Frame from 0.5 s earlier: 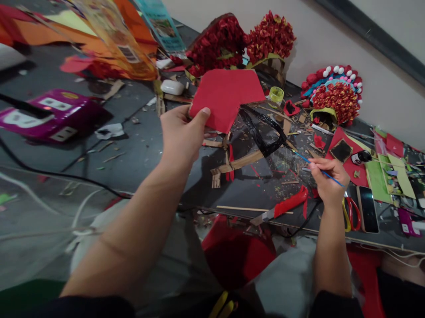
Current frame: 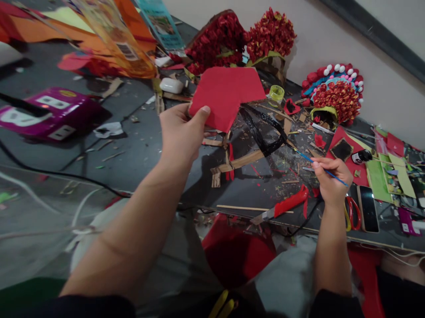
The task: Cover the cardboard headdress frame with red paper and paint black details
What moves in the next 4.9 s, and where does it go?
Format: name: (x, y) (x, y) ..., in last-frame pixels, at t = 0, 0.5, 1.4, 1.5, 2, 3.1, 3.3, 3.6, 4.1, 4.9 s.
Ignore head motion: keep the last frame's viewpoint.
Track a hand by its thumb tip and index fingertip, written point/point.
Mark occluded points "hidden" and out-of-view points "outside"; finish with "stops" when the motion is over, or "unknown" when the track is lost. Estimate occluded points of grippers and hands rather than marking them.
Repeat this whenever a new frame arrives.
red paper-covered cardboard headdress frame: (226, 95) (226, 95) (226, 94) (226, 94) (226, 94) (232, 59) (228, 56) (228, 56) (247, 74) (246, 77)
thin blue paintbrush: (317, 164) (313, 167) (306, 176) (308, 176) (302, 177) (338, 166) (341, 163) (335, 165) (332, 173) (348, 165)
left hand: (207, 109)/(209, 111) (207, 108)/(210, 109) (207, 109)/(209, 110) (207, 109)/(209, 110) (207, 109)/(209, 109) (198, 96)/(195, 103) (197, 97)/(193, 103) (195, 97)/(190, 100) (205, 104)/(201, 108) (208, 108)/(200, 106)
right hand: (313, 164)/(319, 171) (309, 168)/(313, 174) (301, 176)/(300, 185) (302, 176)/(301, 185) (299, 177)/(298, 186) (337, 168)/(344, 175) (338, 165)/(344, 172) (337, 166)/(344, 169) (338, 171)/(346, 169) (355, 166)/(358, 169)

